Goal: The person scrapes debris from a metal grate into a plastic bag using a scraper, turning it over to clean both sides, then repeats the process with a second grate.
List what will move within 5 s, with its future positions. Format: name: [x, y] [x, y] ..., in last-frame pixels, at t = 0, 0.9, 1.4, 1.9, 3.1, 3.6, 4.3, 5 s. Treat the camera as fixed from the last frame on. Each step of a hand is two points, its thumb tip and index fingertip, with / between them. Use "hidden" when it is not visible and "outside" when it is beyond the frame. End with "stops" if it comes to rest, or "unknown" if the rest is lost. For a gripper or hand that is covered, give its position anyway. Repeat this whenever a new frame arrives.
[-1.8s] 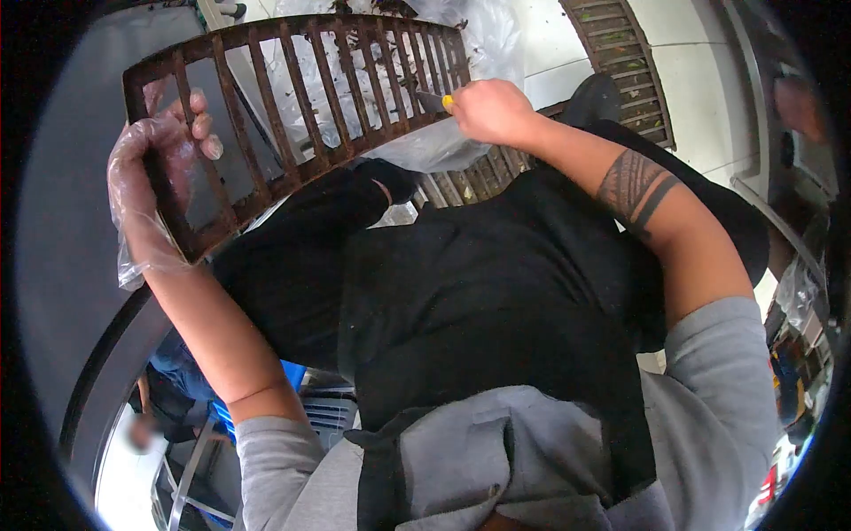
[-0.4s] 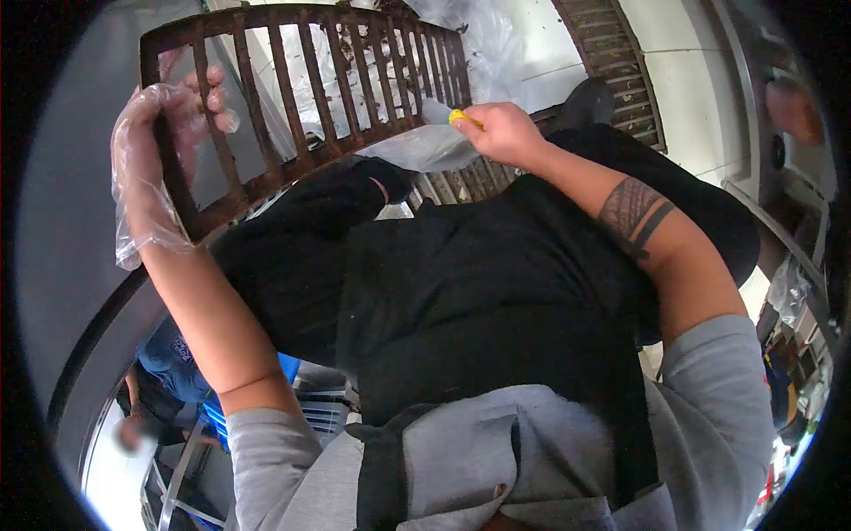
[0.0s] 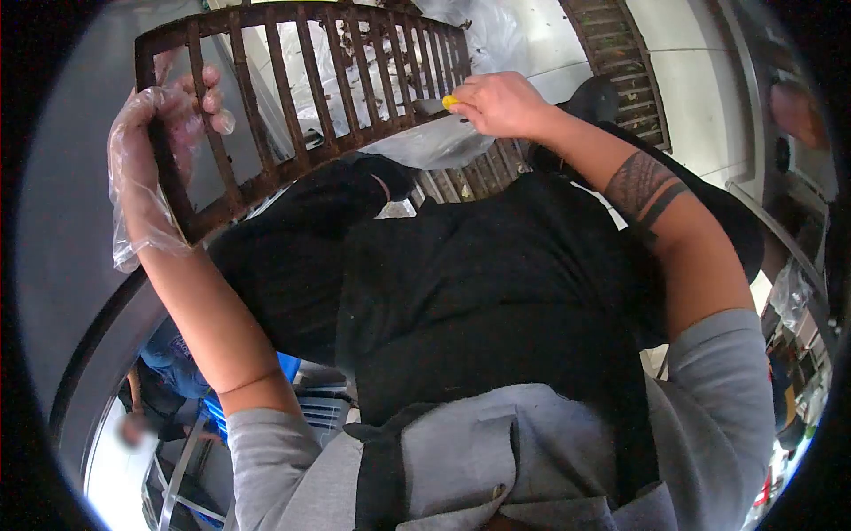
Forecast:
yellow-handled scraper: [448, 102] [463, 110] [445, 77] [436, 73] [466, 92] [456, 118] [464, 117] [451, 122]
left hand: [176, 92]/[195, 47] [178, 89]/[190, 42] [174, 85]/[195, 39] [176, 85]/[196, 41] [172, 78]/[193, 36] [175, 78]/[197, 33] [173, 75]/[197, 32] [172, 82]/[195, 37]
right hand: [457, 108]/[467, 105] [456, 106]/[469, 125] [470, 73]/[463, 75] [458, 74]/[448, 75] [473, 94]/[478, 94] [462, 119]/[473, 123] [465, 120]/[473, 126] [453, 123]/[466, 134]

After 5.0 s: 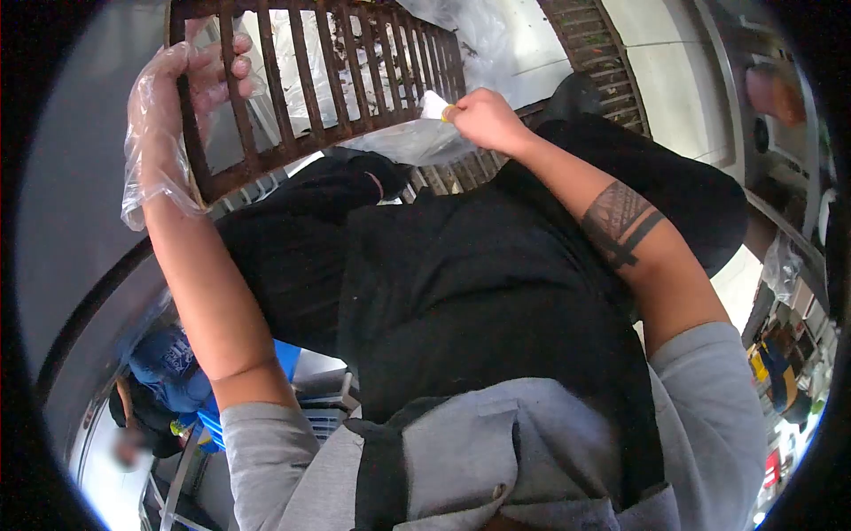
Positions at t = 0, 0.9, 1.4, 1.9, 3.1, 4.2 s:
yellow-handled scraper: [447, 113] [433, 111] [433, 107] [448, 93] [439, 82] [429, 94]
right hand: [450, 112]/[461, 124] [442, 117]/[455, 125] [439, 114]/[453, 118] [447, 95]/[463, 108] [450, 93]/[459, 93] [446, 96]/[453, 94]

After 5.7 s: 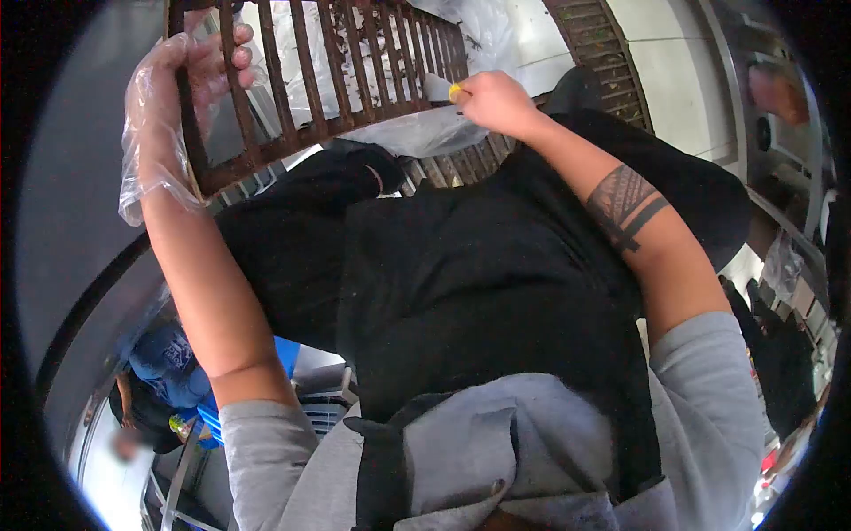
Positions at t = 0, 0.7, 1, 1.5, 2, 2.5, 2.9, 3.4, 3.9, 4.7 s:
rusty metal grate: [332, 62] [334, 61] [330, 63] [328, 63] [330, 69] [320, 66] [313, 71] [313, 68] [287, 98] [310, 95]
yellow-handled scraper: [453, 93] [452, 79] [451, 89] [437, 99] [426, 100] [406, 82] [395, 118] [404, 66] [403, 84] [425, 107]
left hand: [200, 41]/[222, 10] [200, 39]/[217, 15] [199, 43]/[219, 25] [201, 44]/[219, 23] [197, 46]/[221, 8] [193, 43]/[222, 17] [185, 47]/[215, 15] [201, 35]/[223, 5] [225, 1]/[234, 20] outside/[246, 9]
right hand: [451, 101]/[469, 107] [464, 93]/[470, 94] [455, 94]/[468, 101] [443, 105]/[464, 109] [432, 105]/[451, 105] [412, 87]/[434, 94] [416, 117]/[430, 128] [438, 82]/[446, 80] [409, 74]/[431, 71] [427, 111]/[447, 108]

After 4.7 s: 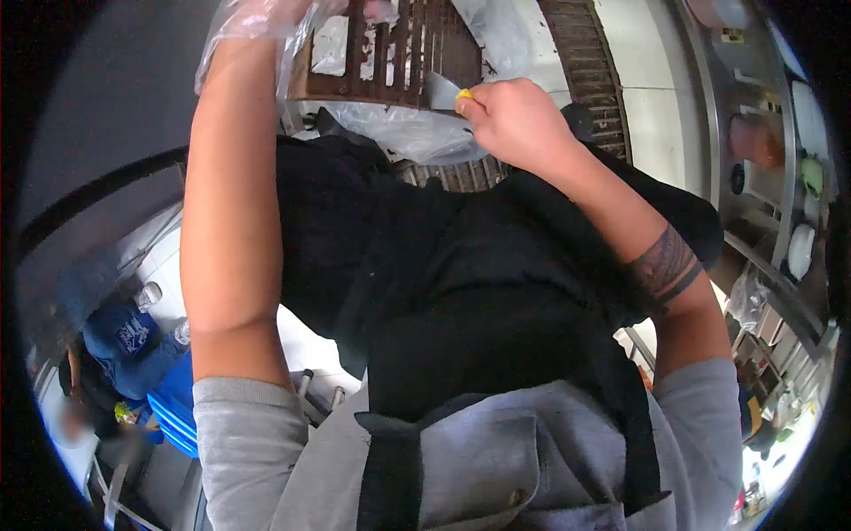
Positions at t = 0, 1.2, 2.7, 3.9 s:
yellow-handled scraper: [461, 98] [489, 79] [488, 94] [497, 87]
right hand: [465, 101]/[479, 103] [496, 84]/[499, 94] [497, 108]/[494, 108] [500, 96]/[492, 89]

